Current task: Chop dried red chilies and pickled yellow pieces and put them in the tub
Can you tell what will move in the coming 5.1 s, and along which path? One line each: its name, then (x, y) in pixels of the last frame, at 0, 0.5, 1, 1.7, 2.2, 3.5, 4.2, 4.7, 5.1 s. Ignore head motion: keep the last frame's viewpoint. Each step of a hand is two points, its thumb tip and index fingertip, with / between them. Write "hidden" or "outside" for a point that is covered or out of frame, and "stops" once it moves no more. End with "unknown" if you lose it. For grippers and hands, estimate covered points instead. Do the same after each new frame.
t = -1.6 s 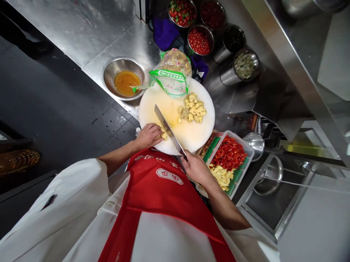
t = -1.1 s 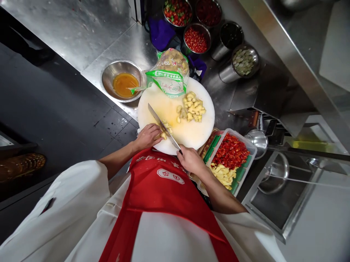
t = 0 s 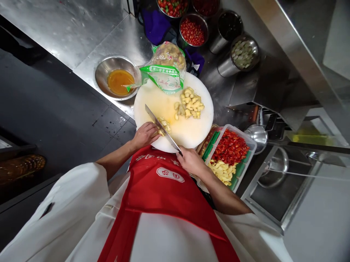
steel cleaver with black handle: (163, 129) (169, 138) (165, 129) (167, 134) (168, 125) (170, 137) (160, 124) (164, 132) (165, 120)
bunch of pickled yellow ginger pieces: (162, 130) (163, 128) (163, 129) (163, 126) (160, 127) (163, 126) (163, 126) (162, 124) (161, 123)
left hand: (160, 135)/(160, 131) (160, 135)/(160, 130) (160, 135)/(160, 130) (160, 135)/(159, 131) (151, 131)/(153, 129) (159, 134)/(161, 133) (157, 133)/(159, 132) (155, 133)/(157, 132) (152, 127)/(152, 127)
right hand: (176, 152)/(174, 151) (185, 161)/(182, 158) (180, 153)/(178, 153) (181, 156)/(179, 155) (181, 151)/(180, 153) (182, 158)/(179, 158) (172, 148)/(172, 150) (178, 155)/(176, 156) (175, 147)/(172, 146)

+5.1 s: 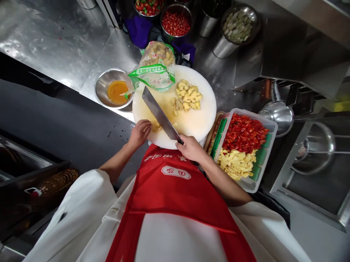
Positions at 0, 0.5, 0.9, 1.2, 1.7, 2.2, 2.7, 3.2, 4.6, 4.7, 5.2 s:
steel cleaver with black handle: (162, 118) (168, 123) (170, 140) (183, 153) (186, 156) (173, 145) (176, 127) (175, 125) (173, 128) (173, 130) (166, 122)
handful of pickled yellow ginger pieces: hidden hidden hidden hidden (180, 99) (156, 77) (159, 121) (158, 121) (162, 121) stops
left hand: (151, 128)/(152, 127) (163, 132)/(163, 128) (178, 126)/(180, 110) (174, 109)/(175, 99) (179, 107)/(179, 98) (161, 86)/(158, 78) (161, 127)/(158, 118) (153, 124)/(155, 121) (161, 128)/(162, 126) stops
right hand: (176, 143)/(174, 143) (185, 155)/(174, 141) (184, 160)/(170, 150) (207, 185)/(192, 172) (211, 191)/(195, 175) (189, 167)/(178, 154) (189, 153)/(182, 140) (186, 148)/(183, 144) (185, 153)/(182, 147) (186, 154)/(183, 148) (181, 150)/(178, 143)

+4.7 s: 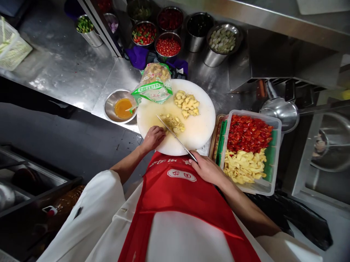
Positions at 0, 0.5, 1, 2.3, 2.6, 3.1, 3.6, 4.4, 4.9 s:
steel cleaver with black handle: (176, 137) (169, 130) (171, 135) (165, 130) (162, 129) (163, 129) (167, 133) (160, 126) (168, 135)
right hand: (191, 159)/(187, 153) (186, 155)/(182, 149) (184, 154)/(181, 148) (184, 154)/(180, 150) (180, 153)/(178, 151) (178, 150)/(177, 150) (182, 154)/(181, 153) (176, 148)/(176, 149) (185, 157)/(182, 156)

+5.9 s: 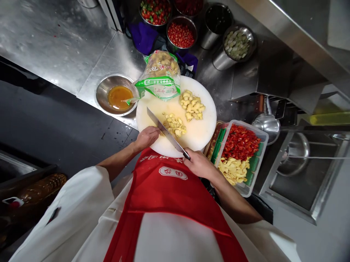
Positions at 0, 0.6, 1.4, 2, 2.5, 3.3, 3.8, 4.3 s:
steel cleaver with black handle: (167, 133) (200, 119) (171, 134) (172, 138) (166, 135) (182, 128) (177, 150) (180, 162)
left hand: (159, 135)/(161, 134) (177, 123)/(179, 122) (146, 124)/(146, 120) (162, 138)/(164, 137) (162, 138)/(164, 137) (175, 134)/(176, 129) (183, 126)/(182, 118) (185, 117)/(191, 118)
right hand: (181, 156)/(179, 155) (202, 155)/(201, 154) (186, 158)/(181, 154) (188, 159)/(186, 160) (184, 156)/(183, 157) (196, 163)/(187, 148) (194, 174)/(182, 166) (199, 182)/(187, 172)

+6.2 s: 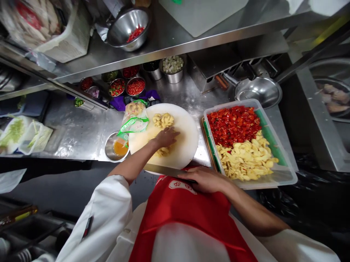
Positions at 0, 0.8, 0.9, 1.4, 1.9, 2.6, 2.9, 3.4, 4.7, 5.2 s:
steel cleaver with black handle: (166, 172) (165, 151) stops
handful of pickled yellow ginger pieces: (174, 135) (142, 145) (150, 150) (152, 154) (150, 153) (149, 151) (146, 150) (151, 152) (154, 157) (155, 155)
left hand: (175, 140)/(179, 134) (142, 149)/(143, 142) (149, 155)/(149, 147) (144, 152)/(144, 147) (152, 158)/(152, 155) (156, 161)/(157, 155) (160, 163)/(166, 156) (154, 157)/(150, 147) (156, 162)/(157, 158) (157, 158)/(155, 155)
right hand: (192, 184)/(176, 178) (184, 170)/(178, 158) (184, 170)/(179, 158) (186, 176)/(180, 164) (185, 176)/(180, 166) (185, 176)/(180, 165) (185, 176)/(180, 165) (182, 175)/(179, 168) stops

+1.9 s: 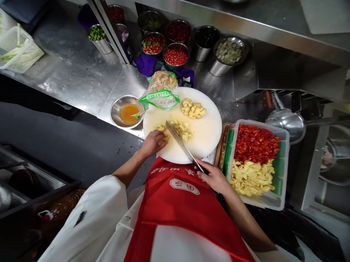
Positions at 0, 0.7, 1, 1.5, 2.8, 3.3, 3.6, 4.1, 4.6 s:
handful of pickled yellow ginger pieces: (163, 133) (163, 130) (161, 129) (166, 133) (167, 139) (168, 137) (169, 138) stops
left hand: (166, 140)/(166, 136) (170, 144)/(172, 138) (171, 147)/(179, 144) (167, 139)/(166, 128) (167, 145)/(169, 142) (170, 142)/(168, 138) (169, 141)/(168, 139) stops
right hand: (198, 171)/(193, 158) (198, 171)/(193, 158) (198, 171)/(193, 158) (195, 169)/(191, 160) (194, 166)/(190, 159) (194, 167)/(190, 159) (194, 170)/(188, 160) (190, 168)/(186, 162) (188, 165)/(184, 162)

